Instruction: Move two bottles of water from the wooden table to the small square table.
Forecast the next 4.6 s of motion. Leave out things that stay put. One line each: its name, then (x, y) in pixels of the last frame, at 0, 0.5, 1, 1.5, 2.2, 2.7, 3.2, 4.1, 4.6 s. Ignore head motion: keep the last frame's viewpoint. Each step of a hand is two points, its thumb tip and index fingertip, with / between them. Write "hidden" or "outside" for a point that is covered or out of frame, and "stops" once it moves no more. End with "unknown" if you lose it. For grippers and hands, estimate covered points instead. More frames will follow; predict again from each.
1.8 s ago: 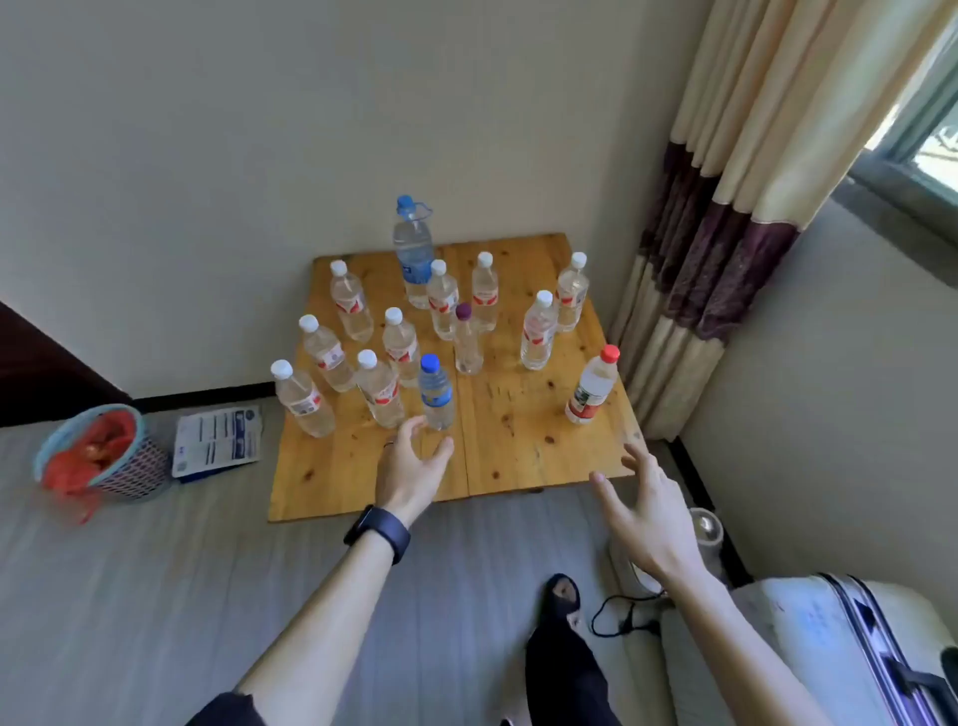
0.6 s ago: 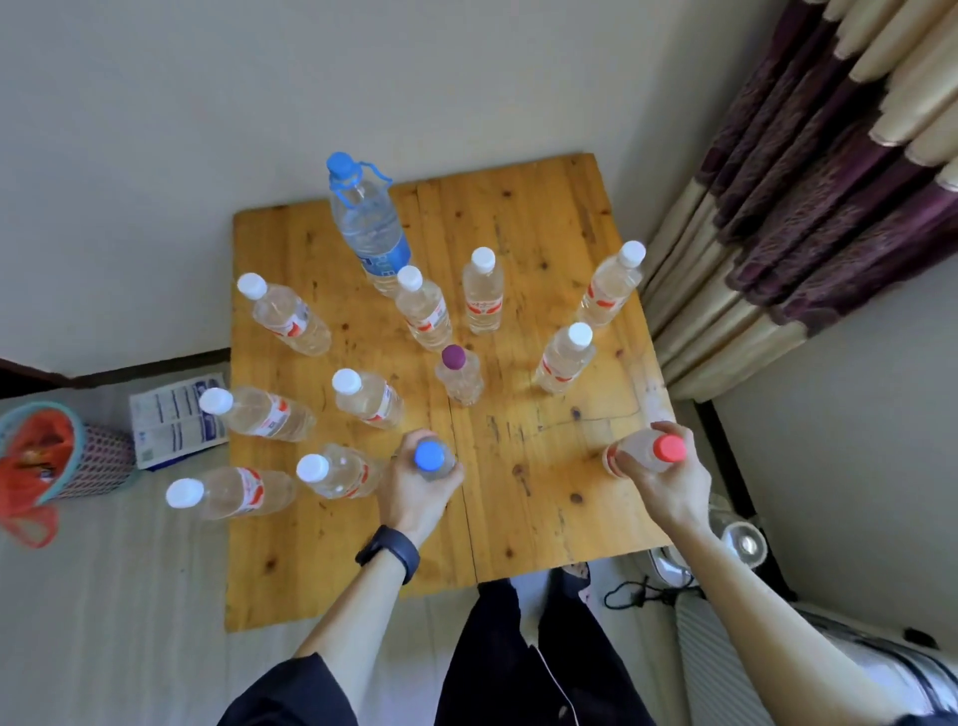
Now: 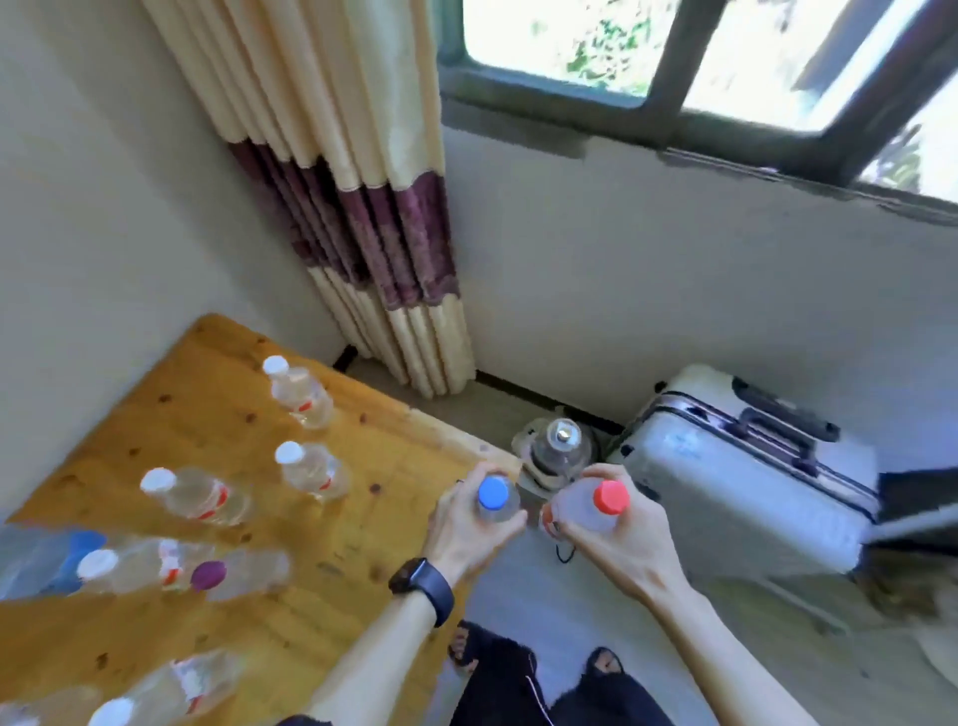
small blue-capped water bottle: (495, 500) (938, 665) outside hidden hidden hidden hidden hidden hidden
red-capped water bottle: (584, 506) outside hidden hidden hidden hidden hidden hidden hidden
left hand: (525, 515)/(508, 480) outside/(949, 647) outside unknown
right hand: (561, 523)/(584, 483) outside outside unknown

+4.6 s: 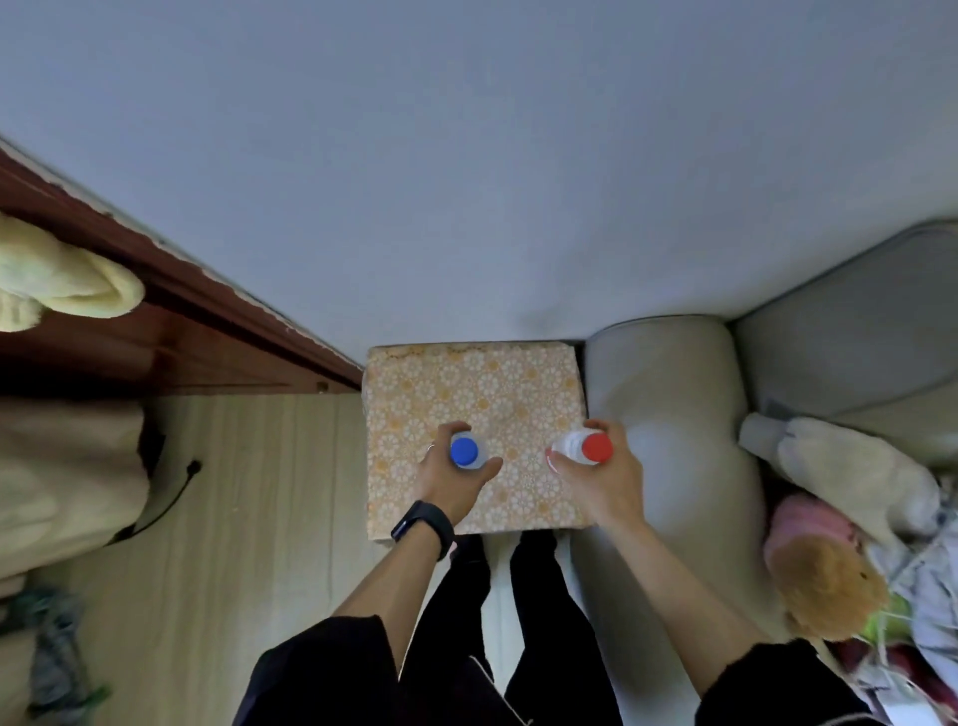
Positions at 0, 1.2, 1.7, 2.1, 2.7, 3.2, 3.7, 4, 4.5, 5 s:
small blue-capped water bottle: (467, 452) (499, 432) (531, 331) (532, 329) (526, 346) (526, 346) hidden hidden hidden hidden
red-capped water bottle: (579, 449) (568, 428) (574, 333) (568, 330) (565, 341) (565, 341) hidden hidden hidden hidden
left hand: (501, 456)/(470, 429) (521, 433)/(493, 403) (554, 338)/(532, 311) (553, 339)/(529, 312) (466, 390)/(466, 363) (67, 562)/(75, 517) outside unknown
right hand: (550, 453)/(583, 427) (570, 434)/(573, 411) (572, 338)/(575, 317) (564, 335)/(572, 310) (584, 389)/(577, 373) (211, 509)/(203, 480) outside unknown

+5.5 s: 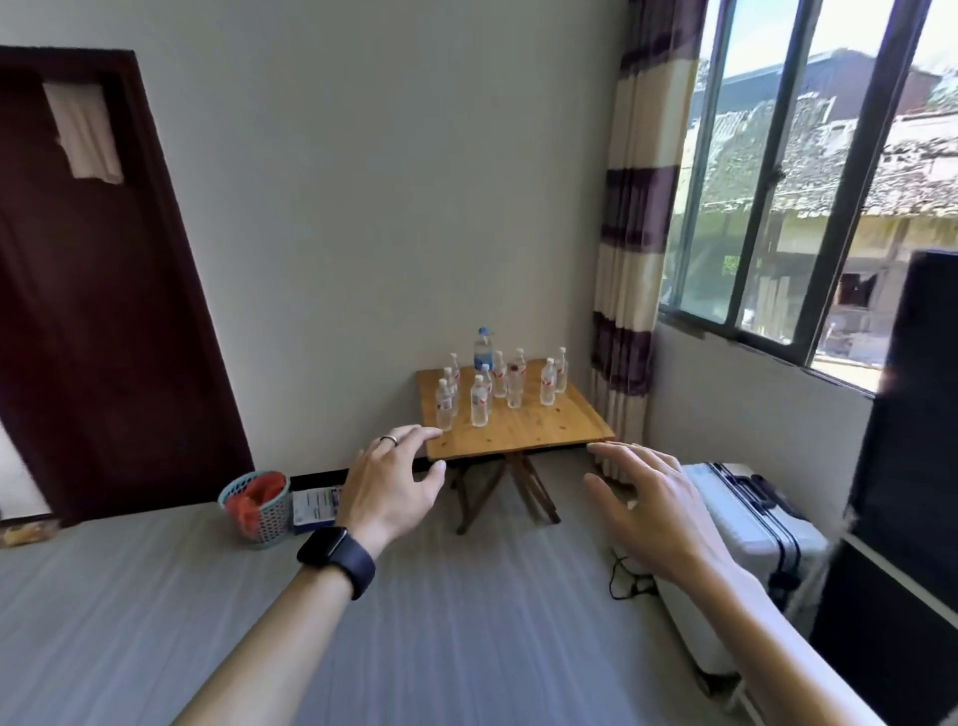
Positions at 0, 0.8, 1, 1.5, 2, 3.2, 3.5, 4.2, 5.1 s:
purple-capped clear bottle: (513, 386) (513, 386) (513, 386) (513, 386) (513, 386) (517, 386) (519, 391) (519, 401) (615, 427)
white-capped water bottle with red label: (548, 382) (548, 382) (548, 382) (548, 382) (548, 382) (545, 392) (543, 397) (544, 398) (640, 448)
left hand: (441, 464)/(441, 435) (511, 375)/(509, 365) (512, 375)/(510, 367) (523, 384)/(522, 381) (520, 360)/(516, 359) (527, 373)/(518, 373) (528, 377)/(519, 377) (527, 391)/(522, 386) (618, 412)/(622, 415)
right hand: (588, 482)/(587, 450) (575, 366)/(576, 356) (569, 367)/(570, 359) (569, 373)/(571, 372) (549, 349)/(549, 349) (536, 374)/(543, 374) (534, 379)/(541, 378) (533, 380)/(543, 377) (632, 418)/(642, 418)

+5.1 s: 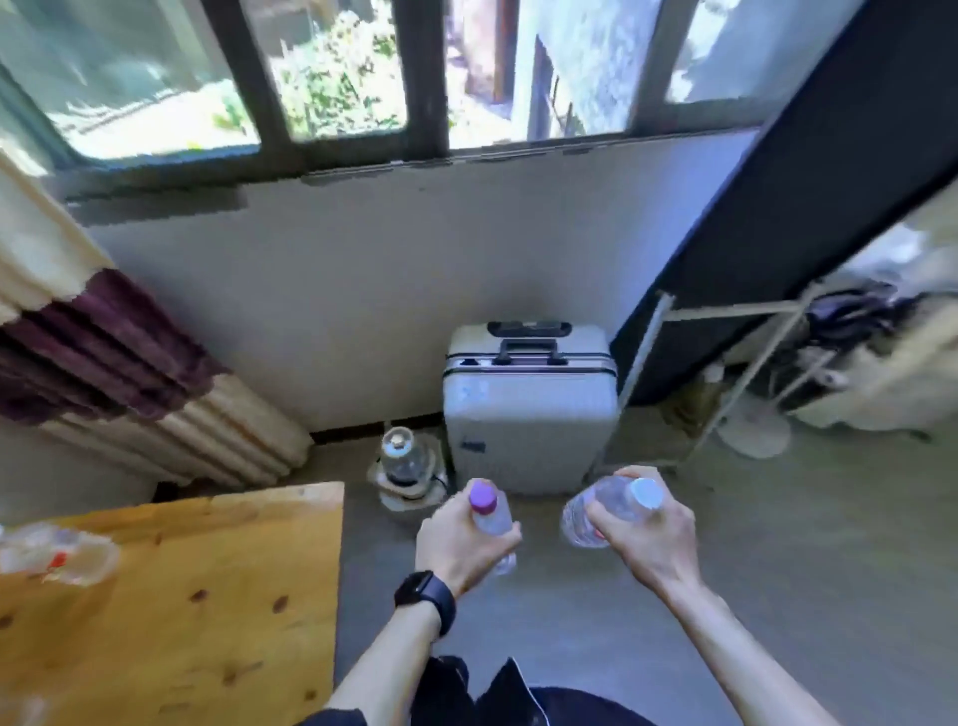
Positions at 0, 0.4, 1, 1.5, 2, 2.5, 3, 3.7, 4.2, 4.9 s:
purple-capped clear bottle: (493, 524) outside outside outside outside outside outside outside outside outside
white-capped water bottle with red label: (606, 510) outside outside hidden hidden hidden hidden outside outside outside
left hand: (523, 523)/(495, 504) outside outside unknown
right hand: (590, 509)/(612, 489) outside outside unknown

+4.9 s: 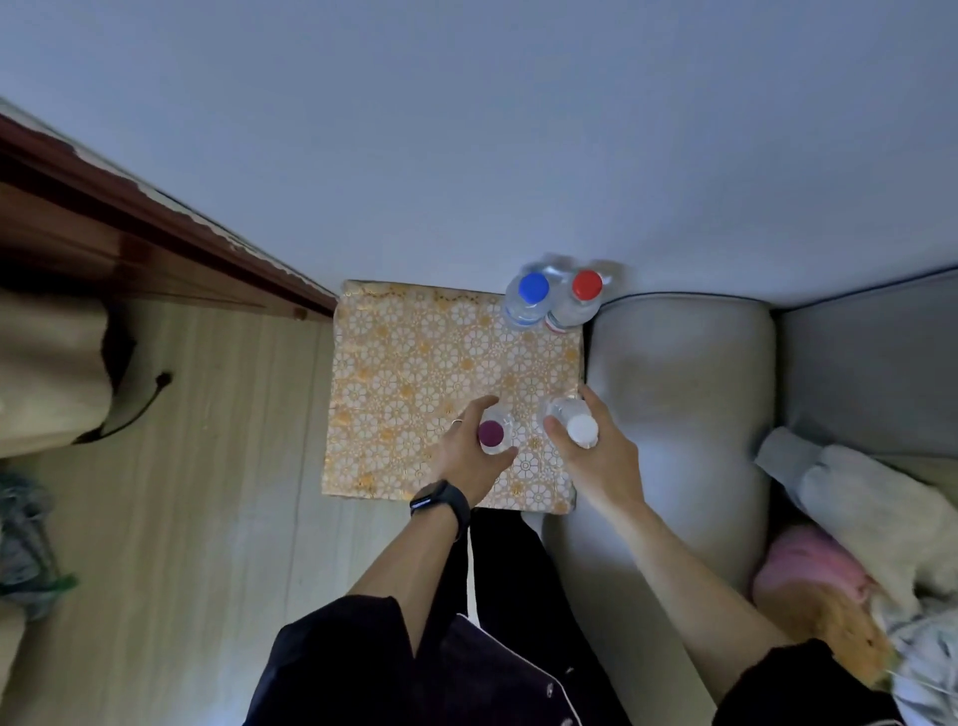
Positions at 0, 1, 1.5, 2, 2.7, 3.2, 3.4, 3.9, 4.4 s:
purple-capped clear bottle: (493, 431) (526, 339) (524, 338) (526, 344) (526, 344) hidden hidden hidden hidden
white-capped water bottle with red label: (572, 424) (580, 344) (572, 343) (576, 350) (576, 350) hidden hidden hidden hidden
left hand: (520, 447)/(498, 397) (549, 345)/(517, 323) (545, 355)/(513, 313) (510, 361)/(476, 304) outside outside unknown
right hand: (550, 414)/(584, 383) (559, 347)/(583, 340) (549, 345)/(575, 334) (595, 381)/(604, 332) outside unknown

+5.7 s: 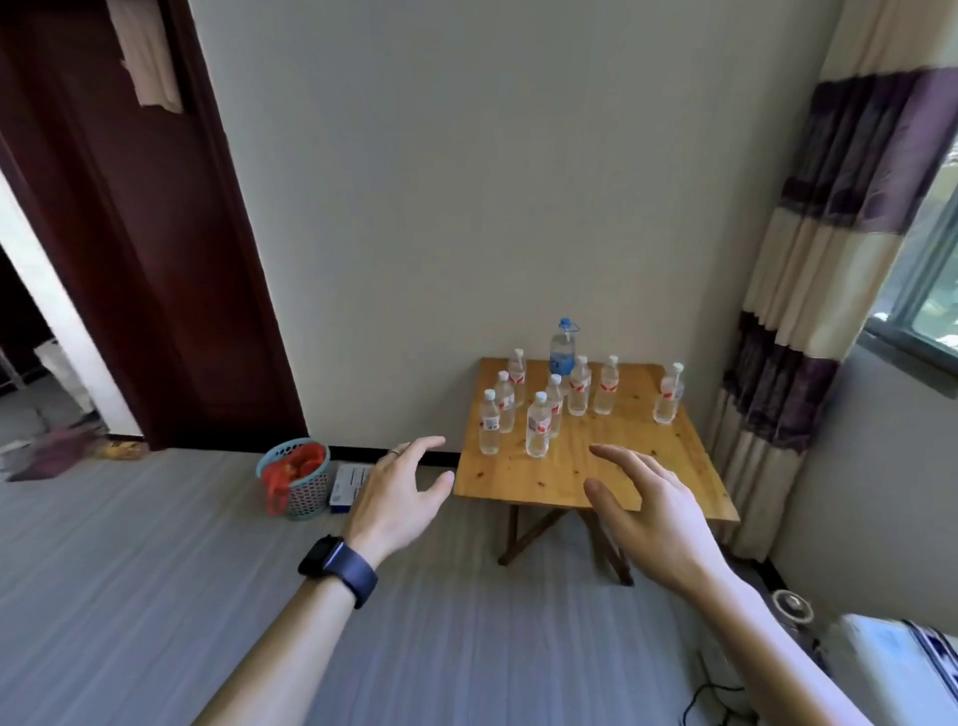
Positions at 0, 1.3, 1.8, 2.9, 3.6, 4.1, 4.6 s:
white-capped water bottle with red label: (489, 424) (489, 424) (488, 422) (493, 426) (502, 424) (604, 462) outside
white-capped water bottle with red label: (537, 427) (537, 427) (538, 424) (538, 435) (541, 442) (619, 518) outside
left hand: (449, 472)/(444, 438) (490, 405)/(475, 394) (506, 399)/(483, 400) (511, 406)/(499, 395) (513, 409)/(509, 404) (604, 443)/(607, 435) (627, 712)/(653, 719)
right hand: (587, 481)/(589, 443) (536, 400)/(552, 396) (524, 404)/(539, 395) (518, 405)/(544, 404) (532, 413)/(544, 413) (608, 473)/(621, 474) outside

